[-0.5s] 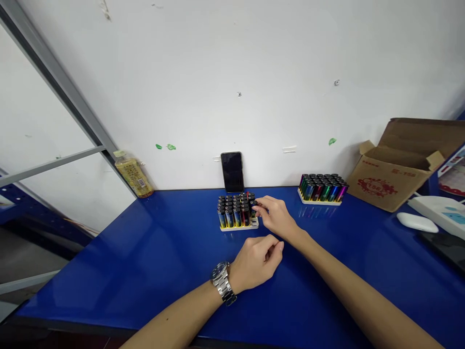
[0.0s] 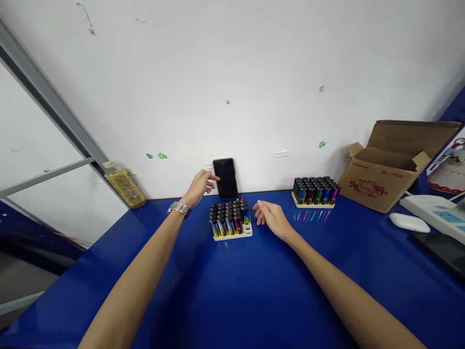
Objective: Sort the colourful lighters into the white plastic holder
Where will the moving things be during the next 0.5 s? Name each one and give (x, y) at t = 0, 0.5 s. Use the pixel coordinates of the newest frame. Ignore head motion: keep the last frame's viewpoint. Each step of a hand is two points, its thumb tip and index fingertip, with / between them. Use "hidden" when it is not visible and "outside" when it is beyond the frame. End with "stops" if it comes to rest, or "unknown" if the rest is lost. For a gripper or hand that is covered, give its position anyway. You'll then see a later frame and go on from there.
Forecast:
left hand: (211, 169)/(209, 176) (209, 195)/(213, 201)
right hand: (258, 200)/(253, 212) (257, 204)/(249, 201)

